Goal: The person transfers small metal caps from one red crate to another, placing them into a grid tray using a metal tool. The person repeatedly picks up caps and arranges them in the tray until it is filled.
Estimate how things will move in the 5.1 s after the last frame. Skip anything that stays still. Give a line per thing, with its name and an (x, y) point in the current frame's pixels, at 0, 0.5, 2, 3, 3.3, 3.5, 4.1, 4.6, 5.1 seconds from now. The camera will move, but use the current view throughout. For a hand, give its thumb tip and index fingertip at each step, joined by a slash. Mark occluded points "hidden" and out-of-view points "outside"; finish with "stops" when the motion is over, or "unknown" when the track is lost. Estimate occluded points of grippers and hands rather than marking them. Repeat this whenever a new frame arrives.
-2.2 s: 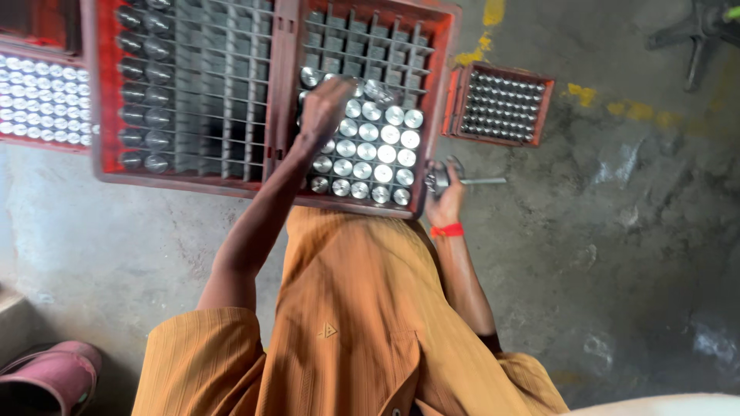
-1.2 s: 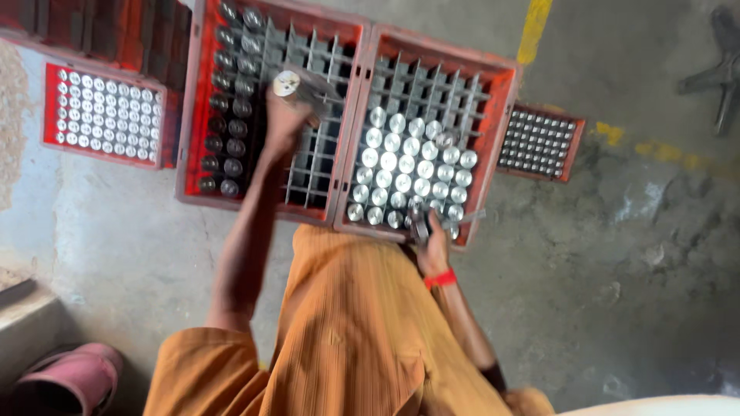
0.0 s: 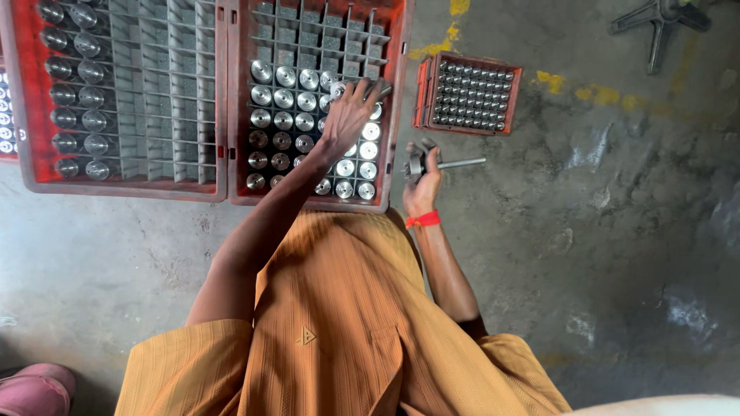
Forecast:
metal chuck tool with rod: (428, 166) (412, 176) (359, 171) (400, 178) (382, 165) (384, 180) (362, 165) (419, 155) (397, 173)
shiny metal cylindrical cap: (97, 144) (97, 144) (335, 187) (264, 47) stops
shiny metal cylindrical cap: (98, 170) (98, 170) (98, 170) (98, 170) (110, 167) (67, 174) (333, 184) (296, 99) (291, 53)
left hand: (365, 105)/(379, 75) (317, 100)/(303, 86) (344, 198)/(337, 182) (168, 140)/(161, 127) (132, 160)/(113, 161) (100, 176)/(73, 163) (342, 196)/(336, 180) (309, 108)/(302, 84) (202, 107)/(206, 91)
right hand: (438, 146)/(425, 139) (421, 158)/(405, 154) (358, 147)/(343, 148) (409, 156)/(394, 154) (389, 148)/(377, 147) (389, 157)/(376, 157) (365, 143)/(350, 145) (429, 136)/(415, 133) (406, 150)/(394, 148)

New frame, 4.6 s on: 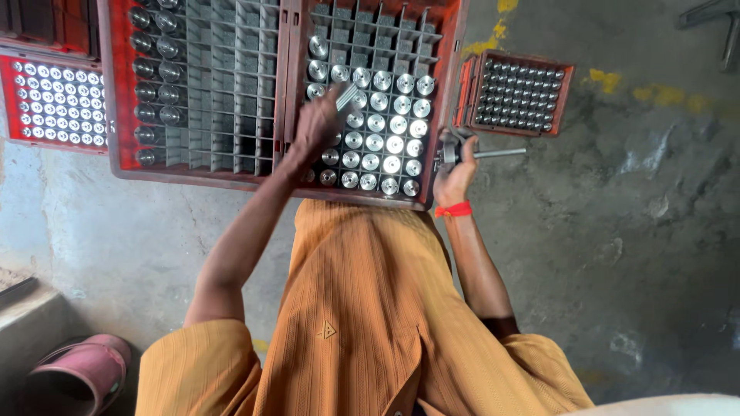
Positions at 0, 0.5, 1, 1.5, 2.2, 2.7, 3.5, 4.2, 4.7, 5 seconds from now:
metal chuck tool with rod: (461, 154) (437, 171) (421, 173) (404, 160) (467, 162) (445, 177) (427, 177) (410, 165) (471, 162) (449, 171)
shiny metal cylindrical cap: (345, 97) (343, 52) stops
shiny metal cylindrical cap: (146, 135) (146, 135) (135, 139) (351, 176) (362, 95) (364, 55) stops
shiny metal cylindrical cap: (146, 157) (146, 157) (146, 157) (146, 157) (146, 157) (146, 157) (130, 157) (386, 176) (380, 63) (386, 59)
left hand: (355, 106)/(349, 82) (259, 104)/(263, 89) (164, 137)/(131, 121) (364, 184)/(353, 164) (369, 103)/(366, 75) (277, 89)/(282, 76) (136, 153)/(121, 137) (390, 189)/(380, 168) (376, 75)/(383, 39) (349, 81)/(355, 63)
right hand: (473, 135)/(458, 131) (448, 149)/(435, 146) (428, 149)/(417, 151) (408, 142)/(395, 144) (479, 144)/(464, 141) (457, 157)/(444, 156) (432, 156)/(423, 157) (412, 140)/(400, 146) (486, 141)/(474, 139) (463, 152)/(450, 150)

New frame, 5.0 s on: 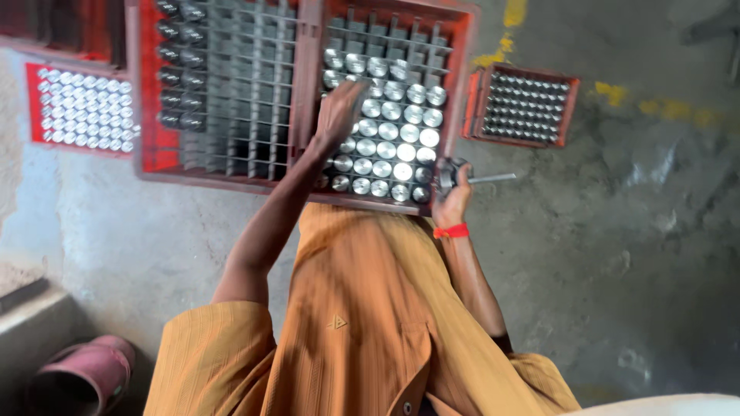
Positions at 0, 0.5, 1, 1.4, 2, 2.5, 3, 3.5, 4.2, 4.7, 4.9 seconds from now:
metal chuck tool with rod: (457, 179) (441, 172) (436, 187) (424, 163) (485, 172) (462, 186) (441, 179) (411, 167) (439, 181) (485, 179) (467, 183)
shiny metal cylindrical cap: (191, 121) (192, 125) (192, 117) (393, 179) (403, 118) (416, 84) stops
shiny metal cylindrical cap: (169, 119) (169, 119) (169, 119) (169, 119) (169, 119) (169, 119) (164, 121) (346, 168) (415, 191) (437, 76) (440, 76)
left hand: (361, 91)/(367, 74) (212, 118)/(184, 105) (217, 126)/(209, 109) (397, 191)/(391, 171) (402, 127)/(402, 107) (308, 98)/(316, 81) (183, 120)/(159, 108) (358, 177)/(353, 157) (416, 209)/(407, 193) (424, 89)/(440, 59) (401, 89)/(411, 75)
right hand: (471, 161)/(458, 159) (451, 152)/(440, 154) (441, 164)/(433, 165) (431, 144)/(420, 147) (500, 153)/(487, 149) (475, 164)/(462, 163) (451, 158)/(440, 160) (418, 147)/(405, 149) (442, 162)/(430, 163) (502, 159)/(489, 156) (482, 163)/(470, 162)

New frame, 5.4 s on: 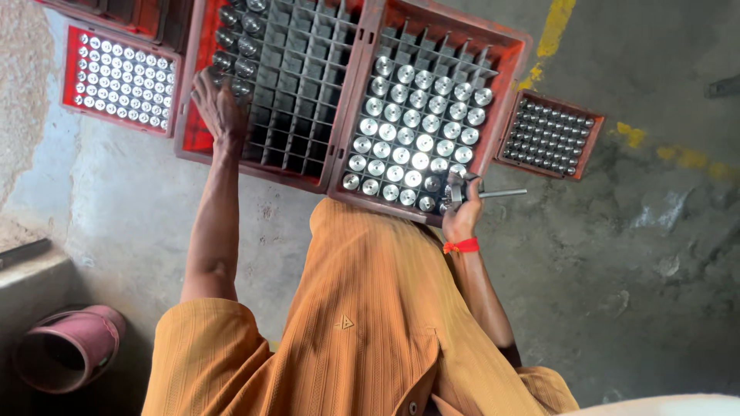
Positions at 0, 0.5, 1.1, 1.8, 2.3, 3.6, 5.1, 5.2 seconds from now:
metal chuck tool with rod: (467, 194) (437, 188) (441, 184) (464, 200) (454, 196) (504, 191) (428, 171) (427, 172)
shiny metal cylindrical cap: (239, 89) (312, 125) (419, 199) (385, 63) stops
shiny metal cylindrical cap: (220, 81) (220, 81) (220, 81) (220, 81) (213, 83) (400, 98) (393, 40) (393, 40)
shiny metal cylindrical cap: (245, 68) (245, 68) (245, 68) (245, 68) (245, 68) (245, 68) (380, 176) (397, 186)
left hand: (255, 90)/(230, 72) (329, 131)/(328, 125) (419, 218)/(416, 196) (350, 65)/(358, 48) (228, 85)/(207, 69) (397, 106)/(392, 74) (390, 181)/(381, 163) (400, 197)/(392, 177)
right hand: (480, 176)/(467, 175) (447, 168)/(438, 169) (450, 169)/(437, 170) (482, 182)/(467, 179) (468, 177)/(455, 176) (520, 176)/(504, 171) (438, 154)/(425, 155) (436, 155)/(425, 156)

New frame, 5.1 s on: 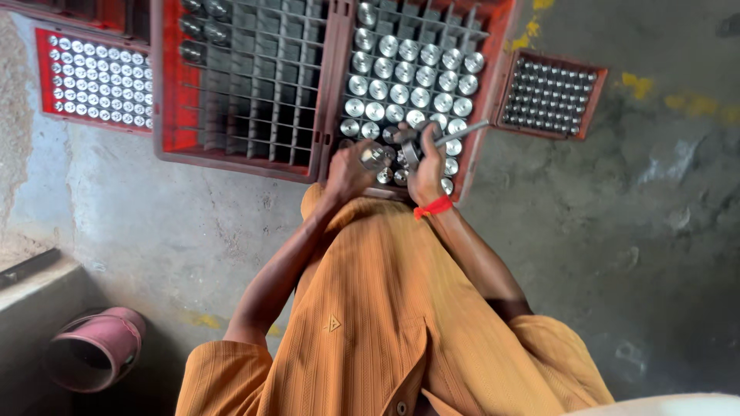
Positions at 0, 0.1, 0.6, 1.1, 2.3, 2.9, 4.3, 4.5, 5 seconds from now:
metal chuck tool with rod: (423, 148) (422, 150) (481, 148) (461, 171) (431, 150) (500, 160) (432, 159) (430, 150) (485, 153)
shiny metal cylindrical cap: (373, 158) (392, 167) (387, 114) (389, 40) stops
shiny metal cylindrical cap: (191, 52) (191, 52) (191, 52) (191, 52) (397, 167) (387, 71) (394, 13) stops
shiny metal cylindrical cap: (217, 34) (217, 34) (217, 34) (217, 34) (217, 34) (217, 34) (344, 130) (397, 165) (405, 125)
left hand: (384, 162)/(374, 143) (396, 178)/(387, 157) (397, 124)/(388, 96) (364, 38)/(370, 17) (397, 178)/(395, 161) (391, 70)/(390, 57) (355, 127)/(352, 117) (400, 179)/(392, 159) (412, 135)/(406, 111)
right hand: (432, 129)/(419, 131) (430, 130)/(418, 133) (493, 129)/(477, 127) (476, 149)/(461, 148) (440, 128)/(425, 132) (515, 144)/(500, 142) (442, 138)/(429, 140) (439, 130)/(428, 132) (498, 135)/(482, 134)

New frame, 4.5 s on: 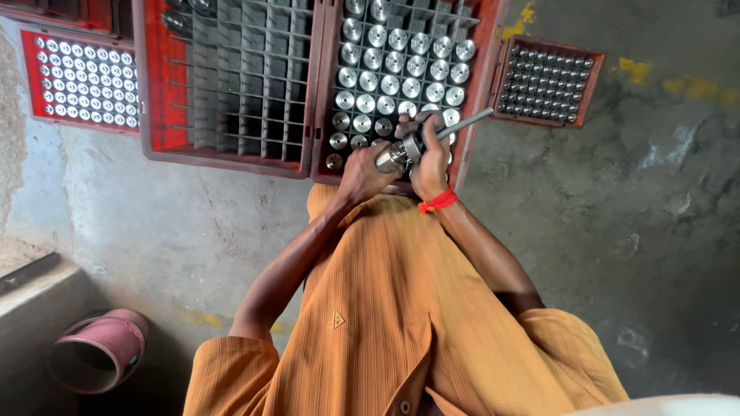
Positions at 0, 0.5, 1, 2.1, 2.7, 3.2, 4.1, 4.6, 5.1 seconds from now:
metal chuck tool with rod: (424, 142) (481, 143) (459, 163) (421, 144) (450, 147) (478, 168) (435, 174) (420, 149) (493, 143)
shiny metal cylindrical cap: (391, 158) (398, 117) (400, 23) stops
shiny metal cylindrical cap: (176, 21) (176, 21) (176, 21) (353, 143) (410, 161) outside stops
shiny metal cylindrical cap: (203, 5) (203, 5) (203, 5) (203, 5) (203, 5) (203, 5) (230, 54) (395, 164) (399, 63)
left hand: (395, 172)/(386, 152) (406, 127)/(399, 102) (366, 22)/outside (367, 142)/(356, 129) (415, 171)/(405, 145) (390, 14)/outside (271, 60)/(258, 49) (398, 177)/(393, 163) (408, 75)/(402, 46)
right hand: (433, 120)/(422, 124) (493, 124)/(477, 124) (475, 141)/(459, 140) (428, 123)/(418, 125) (465, 127)/(449, 127) (496, 153)/(482, 152) (438, 156)/(429, 155) (412, 128)/(414, 123) (491, 122)/(496, 118)

